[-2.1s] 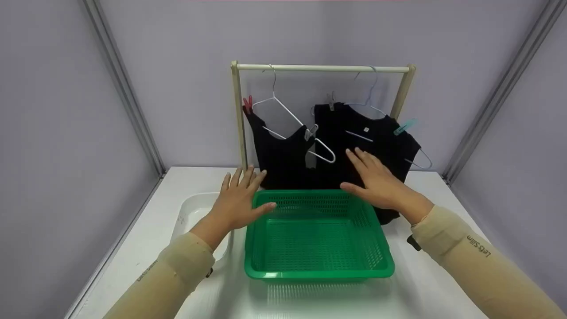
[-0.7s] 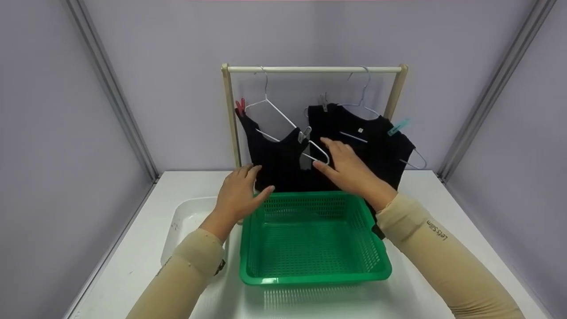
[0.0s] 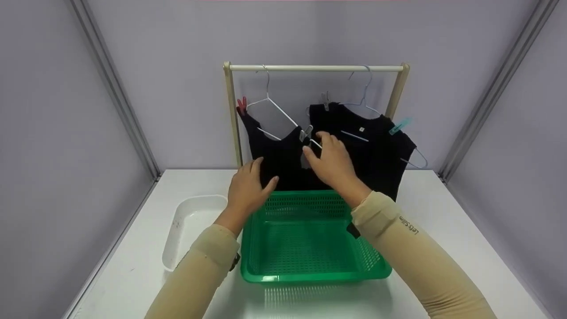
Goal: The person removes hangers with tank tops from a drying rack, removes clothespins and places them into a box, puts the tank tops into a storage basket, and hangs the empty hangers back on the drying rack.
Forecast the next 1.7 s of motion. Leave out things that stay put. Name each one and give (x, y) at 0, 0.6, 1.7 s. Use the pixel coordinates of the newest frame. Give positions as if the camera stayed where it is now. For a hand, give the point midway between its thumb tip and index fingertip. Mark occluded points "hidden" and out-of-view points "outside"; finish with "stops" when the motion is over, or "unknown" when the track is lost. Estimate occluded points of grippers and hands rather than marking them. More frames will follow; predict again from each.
white wire hanger: (278, 125) (278, 125) (293, 115)
black tank top: (281, 163) (281, 163) (298, 161)
grey clothespin: (306, 133) (306, 133) (332, 126)
left hand: (267, 167) (267, 160) (258, 155)
right hand: (309, 140) (308, 139) (334, 134)

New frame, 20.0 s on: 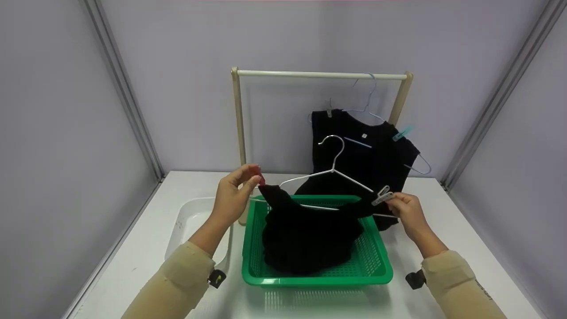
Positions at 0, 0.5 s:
red clothespin: (258, 175) (232, 168)
left hand: (258, 173) (235, 169)

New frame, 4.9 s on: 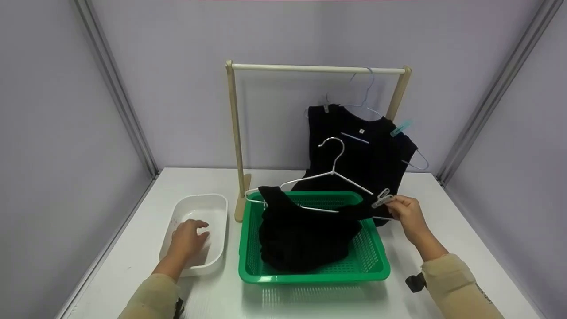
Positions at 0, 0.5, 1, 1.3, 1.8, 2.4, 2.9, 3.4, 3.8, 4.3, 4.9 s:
white wire hanger: (329, 191) (329, 191) (328, 191) (328, 190) (327, 190) (324, 190) (323, 190) (322, 190) (321, 189) (319, 190) (315, 193)
black tank top: (307, 235) (308, 235) (308, 235) (309, 235) (308, 235) (310, 236) (313, 240) (298, 228) stops
left hand: (205, 229) (216, 203) (225, 184) (237, 176) (261, 164) (306, 163) (337, 175) (363, 186) (370, 188) (374, 193) (375, 193)

